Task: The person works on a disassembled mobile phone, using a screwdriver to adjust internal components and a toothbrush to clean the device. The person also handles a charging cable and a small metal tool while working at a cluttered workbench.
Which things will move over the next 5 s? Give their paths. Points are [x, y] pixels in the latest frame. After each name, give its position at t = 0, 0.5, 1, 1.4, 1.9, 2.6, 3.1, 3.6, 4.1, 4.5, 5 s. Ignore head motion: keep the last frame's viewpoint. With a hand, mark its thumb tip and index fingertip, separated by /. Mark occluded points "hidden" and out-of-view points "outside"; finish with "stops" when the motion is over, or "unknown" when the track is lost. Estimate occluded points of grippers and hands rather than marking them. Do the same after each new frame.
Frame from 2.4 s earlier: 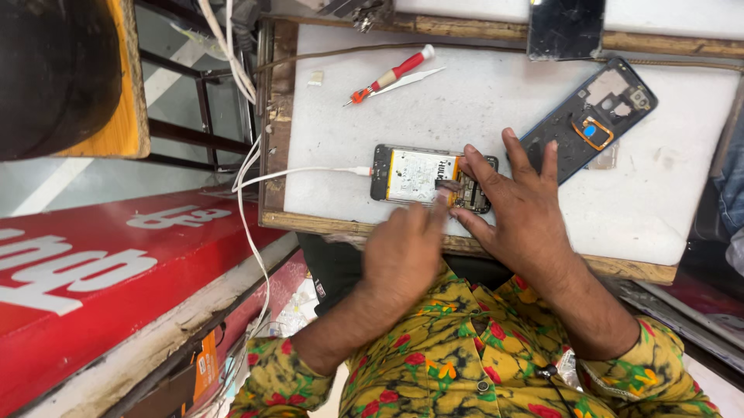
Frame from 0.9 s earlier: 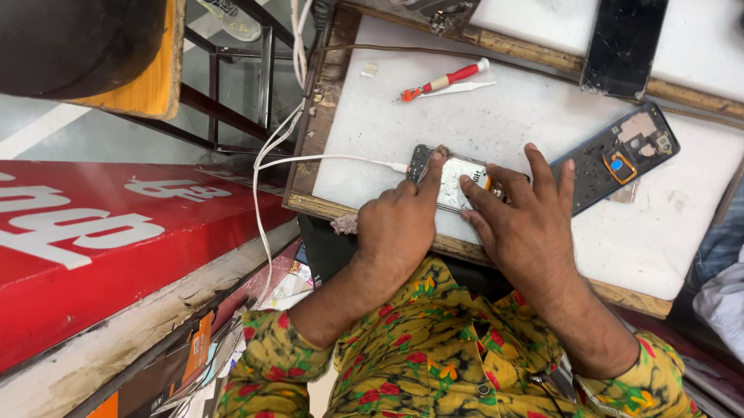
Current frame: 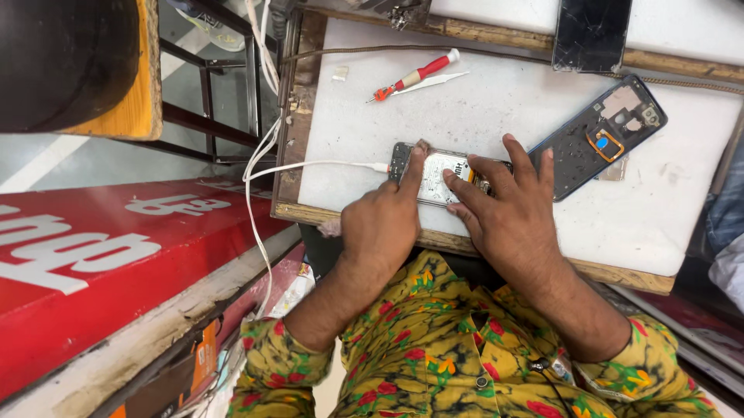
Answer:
pink floral cloth: [330, 228] [328, 229] [451, 210] [442, 213] [313, 65] [297, 107] stops
left hand: [406, 199]/[418, 148] [409, 209]/[422, 160] [435, 243]/[457, 199] [428, 247]/[450, 199] [346, 109]/[324, 66] [414, 178]/[414, 165] [421, 178]/[410, 165] [417, 178]/[409, 170] [410, 174]/[402, 170] [416, 173]/[403, 168] [418, 171]/[404, 167]

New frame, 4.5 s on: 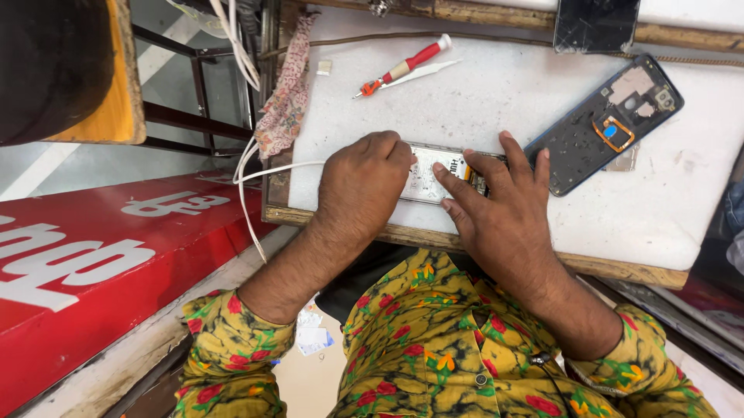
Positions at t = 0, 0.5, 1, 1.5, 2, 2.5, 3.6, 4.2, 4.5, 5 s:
left hand: [411, 166]/[396, 162] [412, 164]/[397, 160] [409, 167]/[397, 162] [403, 169]/[394, 161] [399, 162]/[396, 156] [408, 165]/[393, 161] [395, 179]/[402, 163] [392, 150]/[367, 111] [411, 146]/[401, 123] [410, 155]/[395, 143]

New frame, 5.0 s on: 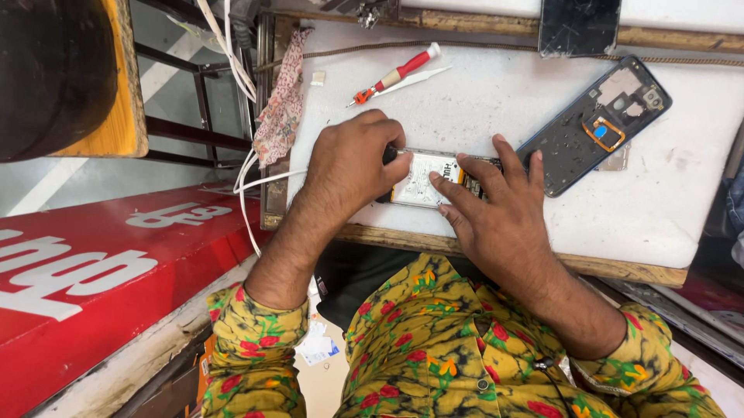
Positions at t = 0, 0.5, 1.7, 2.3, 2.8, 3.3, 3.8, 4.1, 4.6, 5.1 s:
disassembled phone with exposed battery: [431, 179] [434, 179] [432, 182] [429, 181] [438, 184] [446, 185] [446, 185] [446, 185] [443, 186] [429, 166]
left hand: [407, 158]/[392, 147] [400, 152]/[395, 148] [411, 161]/[393, 147] [387, 134]/[389, 122] [465, 271]/[465, 235] [452, 251]/[452, 234] [445, 244]/[451, 212] [444, 246]/[449, 216] [441, 189]/[455, 146] [418, 175]/[417, 148]
right hand: [443, 213]/[434, 182] [445, 213]/[435, 181] [441, 213]/[432, 183] [445, 213]/[440, 177] [480, 202]/[460, 173] [520, 190]/[497, 172] [512, 238]/[496, 214] [493, 240]/[484, 215] [501, 242]/[490, 227] [461, 262]/[453, 237]

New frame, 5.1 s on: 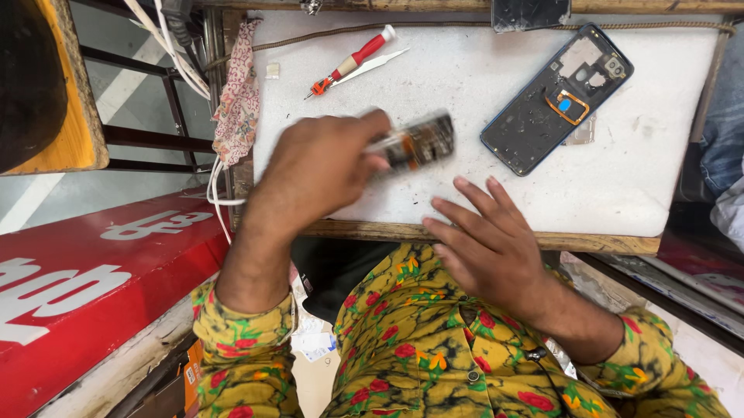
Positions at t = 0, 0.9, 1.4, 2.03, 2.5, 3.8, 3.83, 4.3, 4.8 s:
disassembled phone with exposed battery: [393, 151] [435, 166] [437, 152] [446, 151] [445, 150] [436, 150] [435, 152] [375, 143] [396, 153]
left hand: [383, 161]/[378, 133] [376, 181]/[404, 172] [430, 227]/[417, 111] [449, 216]/[410, 107] [451, 214]/[407, 107] [439, 211]/[400, 109] [433, 207]/[396, 110] [350, 170]/[346, 136] [366, 175]/[367, 146]
right hand: [439, 245]/[426, 221] [444, 184]/[428, 164] [448, 176]/[450, 136] [486, 173]/[476, 153] [481, 171]/[473, 151] [485, 168]/[470, 153] [485, 169]/[470, 153] [439, 199]/[413, 183] [453, 178]/[420, 161]

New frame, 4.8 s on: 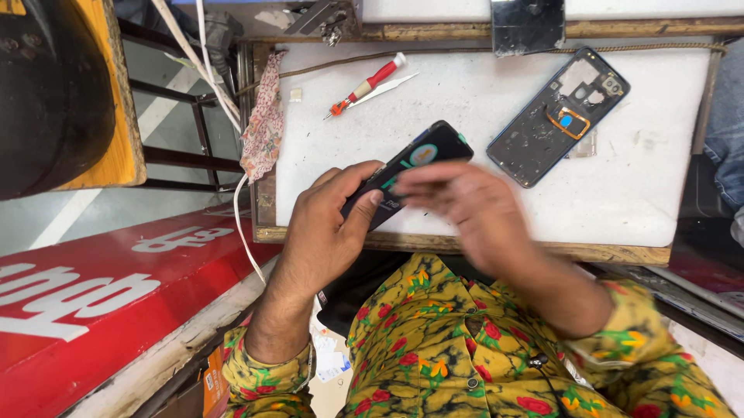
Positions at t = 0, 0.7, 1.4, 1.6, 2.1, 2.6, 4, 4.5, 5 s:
disassembled phone with exposed battery: [401, 172] [403, 165] [401, 173] [401, 173] [406, 166] [434, 186] [419, 185] stops
white charging cable: [243, 238] [243, 238] [275, 222] [266, 218] [256, 199] stops
silver tweezers: [382, 88] [382, 88] [382, 88] [382, 88] [382, 88] [382, 88] [409, 105] [447, 188] hidden
left hand: [373, 192]/[374, 166] [388, 200]/[403, 175] [255, 244]/[249, 235] [236, 222]/[233, 211] [402, 203]/[395, 154] [419, 220]/[432, 176] [391, 126]/[374, 118] [427, 201]/[422, 195] [350, 127]/[336, 104]
right hand: [454, 195]/[424, 179] [485, 234]/[464, 218] [443, 229]/[427, 198] [439, 232]/[421, 202] [482, 220]/[472, 199] [483, 227]/[477, 212] [406, 248]/[400, 200] [466, 194]/[463, 172] outside

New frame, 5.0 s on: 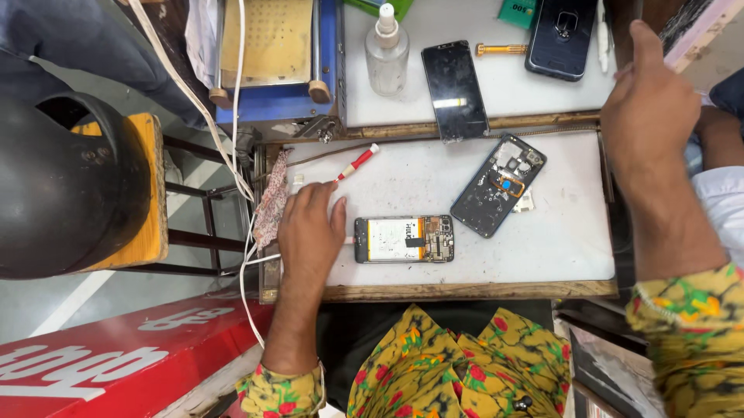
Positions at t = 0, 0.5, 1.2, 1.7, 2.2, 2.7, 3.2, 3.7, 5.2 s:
disassembled phone with exposed battery: [403, 238] [403, 238] [403, 238] [403, 238] [400, 249] [389, 213] [412, 211] [406, 213] [414, 234]
left hand: [341, 202]/[330, 185] [344, 192]/[333, 181] [348, 190]/[340, 178] [399, 301]/[393, 278] [399, 258]/[396, 213] [383, 224]/[374, 212] [399, 217]/[405, 200] [395, 216]/[403, 201] [300, 137]/[289, 137]
right hand: [632, 80]/[635, 46] [603, 95]/[607, 48] [561, 151]/[559, 169] [423, 291]/[403, 271] [409, 271]/[408, 210] [454, 254]/[475, 213] [436, 227]/[422, 227] [432, 248]/[418, 229] [430, 225]/[405, 215]

